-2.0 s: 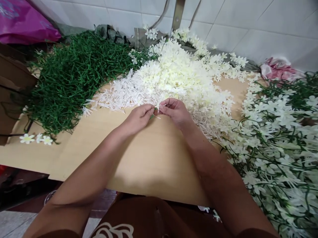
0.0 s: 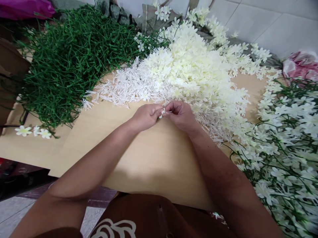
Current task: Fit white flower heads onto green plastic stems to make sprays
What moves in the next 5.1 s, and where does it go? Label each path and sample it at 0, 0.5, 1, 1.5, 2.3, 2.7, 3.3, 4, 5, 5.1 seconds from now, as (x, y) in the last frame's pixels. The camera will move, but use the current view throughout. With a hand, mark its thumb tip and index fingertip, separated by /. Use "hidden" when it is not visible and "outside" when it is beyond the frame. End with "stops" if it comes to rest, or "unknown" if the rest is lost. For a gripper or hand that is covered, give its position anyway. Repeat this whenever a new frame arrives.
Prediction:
green forked plastic stem: (159, 117) (161, 113) (160, 113) (160, 116) (147, 120) stops
white flower head: hidden hidden hidden hidden hidden hidden (151, 98) (155, 98) (157, 103) (158, 103)
left hand: (165, 110)/(156, 117) (167, 105)/(158, 115) (167, 107)/(161, 111) (168, 109)/(159, 118) (145, 104)/(144, 105) (142, 95)/(142, 97) (146, 97)/(147, 96) (153, 100)/(152, 99) (154, 101)/(154, 102) (155, 101)/(155, 101)
right hand: (160, 115)/(167, 113) (162, 111)/(166, 108) (164, 109)/(167, 107) (162, 112)/(168, 111) (156, 102)/(155, 103) (161, 97)/(158, 99) (163, 101)/(162, 102) (161, 101)/(161, 105) (158, 103)/(159, 103) (158, 103)/(160, 100)

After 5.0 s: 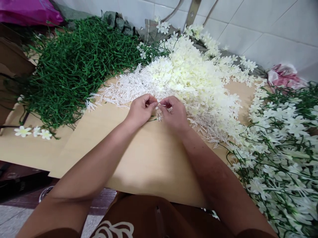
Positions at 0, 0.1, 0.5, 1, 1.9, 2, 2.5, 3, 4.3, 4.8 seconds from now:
green forked plastic stem: (153, 119) (153, 119) (152, 119) (147, 115) (150, 115) (150, 115) (153, 112) (151, 112) (151, 112) (153, 114)
left hand: (156, 104)/(156, 104) (156, 104)/(156, 104) (156, 116)/(155, 113) (150, 110)/(151, 116) (154, 108)/(150, 115) (156, 106)/(151, 113) (161, 103)/(151, 110) (160, 105)/(151, 110) (166, 103)/(154, 112) (166, 105)/(154, 113)

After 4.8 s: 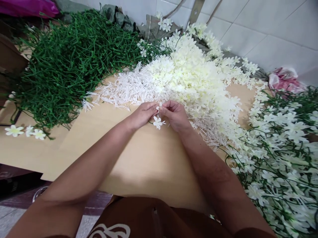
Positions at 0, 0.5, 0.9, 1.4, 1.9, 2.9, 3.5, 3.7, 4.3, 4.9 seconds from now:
green forked plastic stem: (153, 117) (153, 117) (156, 118) (163, 116) hidden hidden hidden hidden hidden hidden
white flower head: (158, 123) (159, 122) (163, 120) (172, 115) hidden hidden hidden hidden hidden hidden
white flower head: (160, 107) (162, 106) (161, 107) (167, 107) hidden hidden hidden hidden hidden hidden
left hand: (167, 107)/(154, 115) (165, 102)/(156, 113) (163, 107)/(155, 113) (165, 101)/(159, 113) (165, 108)/(164, 117) unknown
right hand: (158, 109)/(163, 109) (162, 108)/(164, 107) (159, 108)/(164, 109) (163, 109)/(172, 108) (269, 60)/(272, 53) (161, 95)/(164, 93) (160, 98)/(161, 94) (152, 99)/(158, 98) (155, 104)/(158, 97) (186, 79)/(190, 83)

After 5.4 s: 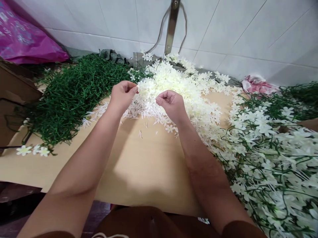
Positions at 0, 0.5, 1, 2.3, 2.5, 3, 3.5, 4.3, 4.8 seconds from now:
white flower head: (140, 87) (142, 111) (139, 115) (143, 116) (143, 113) (141, 120) (137, 125) stops
green forked plastic stem: hidden hidden hidden (88, 62) (92, 67) (137, 127) (131, 131) (133, 134) (133, 133)
left hand: (137, 90)/(137, 90) (142, 112)/(139, 110) (143, 116)/(138, 113) (86, 61)/(91, 61) (92, 64)/(96, 69) (141, 123)/(138, 131) (140, 122)/(134, 130) (142, 130)/(134, 133) unknown
right hand: (155, 98)/(158, 100) (145, 110)/(146, 111) (142, 114)/(143, 116) (139, 115)/(145, 115) (140, 112)/(147, 112) (136, 121)/(143, 121) (134, 123)/(140, 124) (133, 125)/(140, 126) (136, 130)/(142, 127)

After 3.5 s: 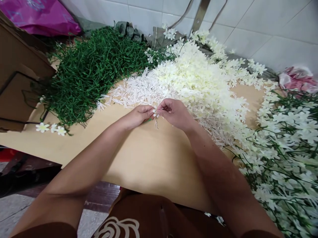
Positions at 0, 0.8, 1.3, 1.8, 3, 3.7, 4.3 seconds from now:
white flower head: (155, 113) (157, 115) (158, 114) (156, 115) (159, 115) (158, 111) (167, 111)
green forked plastic stem: (149, 120) (151, 123) (151, 123) (151, 123) (157, 120) (157, 119) (156, 107)
left hand: (161, 111)/(152, 118) (160, 119)/(150, 122) unknown
right hand: (153, 111)/(159, 112) (151, 113)/(157, 115) (153, 119)/(161, 116) (151, 123)/(160, 117) (156, 115)/(162, 115) (155, 110)/(162, 112) (162, 107)/(171, 110)

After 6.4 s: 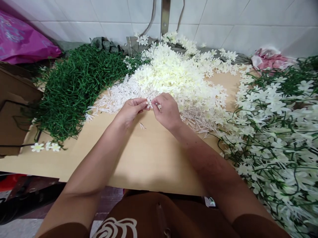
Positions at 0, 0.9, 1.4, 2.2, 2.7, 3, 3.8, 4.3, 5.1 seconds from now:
white flower head: hidden hidden hidden (133, 104) (133, 104) (133, 104) (133, 104) (147, 115) (147, 128)
green forked plastic stem: (132, 106) (132, 106) (132, 106) (132, 106) (132, 106) (132, 106) (139, 109) (140, 115) (141, 123)
white flower head: (150, 103) (148, 104) (146, 104) (151, 111) (150, 114) (150, 116) (152, 115) (148, 110) (144, 116)
left hand: (153, 103)/(148, 103) (151, 104)/(146, 102) (147, 103)/(144, 100) (124, 102)/(125, 101) (128, 132)/(132, 136) (124, 130)/(128, 131) (135, 106)/(135, 105) (142, 115)/(137, 119) (145, 115)/(139, 119)
right hand: (155, 104)/(152, 107) (149, 104)/(150, 106) (148, 106)/(151, 108) (151, 111)/(151, 110) (152, 114)/(150, 113) (151, 115)/(151, 116) (151, 114)/(151, 115) (145, 112)/(148, 112) (143, 117)/(149, 116)

